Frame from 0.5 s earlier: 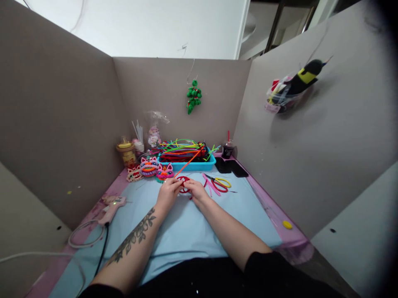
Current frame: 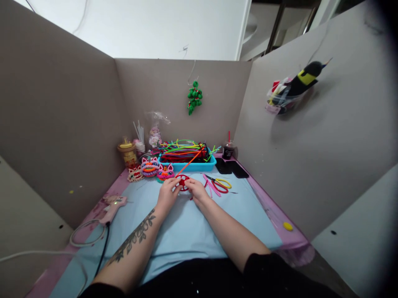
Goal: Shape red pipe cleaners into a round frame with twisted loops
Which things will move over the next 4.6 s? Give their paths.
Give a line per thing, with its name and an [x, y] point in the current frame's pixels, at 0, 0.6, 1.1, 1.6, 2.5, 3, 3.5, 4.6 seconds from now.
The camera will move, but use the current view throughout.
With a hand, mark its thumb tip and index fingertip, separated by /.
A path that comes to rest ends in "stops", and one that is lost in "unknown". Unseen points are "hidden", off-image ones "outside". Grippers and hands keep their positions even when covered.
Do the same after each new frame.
left hand: [181, 185]/[182, 179] [179, 183]/[179, 178] [180, 184]/[180, 180] [182, 186]/[183, 180] [182, 186]/[182, 178] [181, 183]/[175, 179] [182, 182]/[174, 180] [183, 186]/[184, 182]

